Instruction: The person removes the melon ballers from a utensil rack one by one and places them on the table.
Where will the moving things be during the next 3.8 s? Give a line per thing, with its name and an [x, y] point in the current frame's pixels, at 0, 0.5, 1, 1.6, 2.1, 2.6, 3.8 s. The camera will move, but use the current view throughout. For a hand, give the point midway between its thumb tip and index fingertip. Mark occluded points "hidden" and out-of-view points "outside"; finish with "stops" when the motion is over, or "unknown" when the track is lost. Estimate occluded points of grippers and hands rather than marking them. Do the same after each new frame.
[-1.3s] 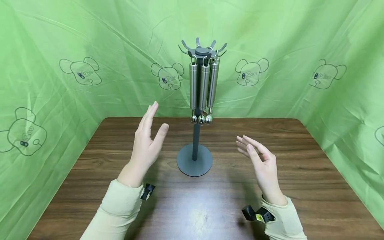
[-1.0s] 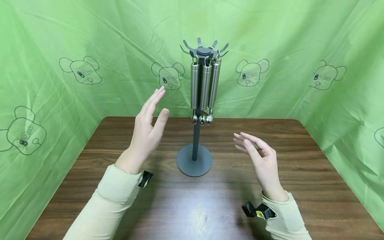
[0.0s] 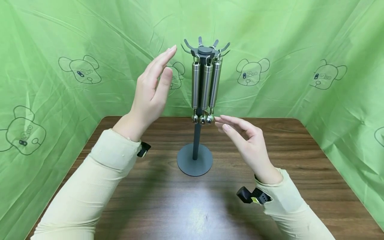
left hand: [170, 57] [174, 40] [187, 35] [194, 36] [197, 43] stops
right hand: [222, 122] [216, 114] [208, 106] [204, 106] [195, 104] [191, 95] [190, 97]

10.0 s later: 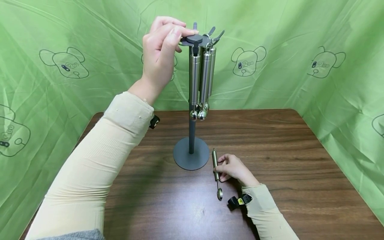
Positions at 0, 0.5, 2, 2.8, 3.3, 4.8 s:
right hand: [215, 167] [216, 167] [220, 135] [213, 107] [203, 98] [191, 91]

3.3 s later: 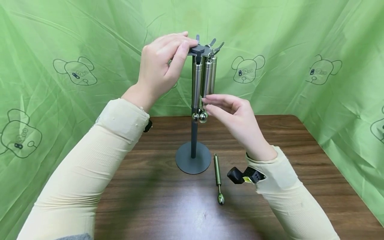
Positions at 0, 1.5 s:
right hand: [205, 102] [194, 96]

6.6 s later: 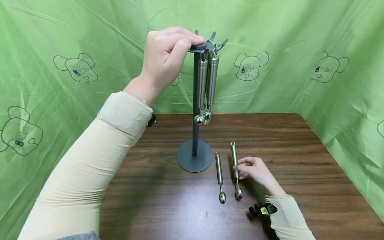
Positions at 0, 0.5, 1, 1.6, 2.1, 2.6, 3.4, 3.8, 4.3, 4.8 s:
right hand: [235, 167] [235, 170] [235, 171] [234, 170] [236, 169] [236, 152] [226, 137] [221, 130] [217, 116] [209, 105]

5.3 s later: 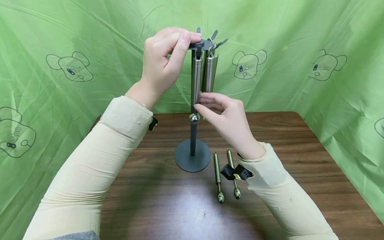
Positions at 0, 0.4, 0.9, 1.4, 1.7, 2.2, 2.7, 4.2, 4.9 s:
large round steel melon baller: [196, 87] [196, 87] [197, 92] [213, 97] [223, 106] [239, 120] [248, 124] [251, 140] [245, 147]
left hand: [192, 35] [192, 36] [193, 39] [190, 38] [190, 38] [189, 36] [191, 33] [199, 40] [195, 39]
right hand: [196, 100] [194, 99] [195, 103] [207, 111] [217, 120] [232, 132] [241, 135] [248, 147] [244, 152]

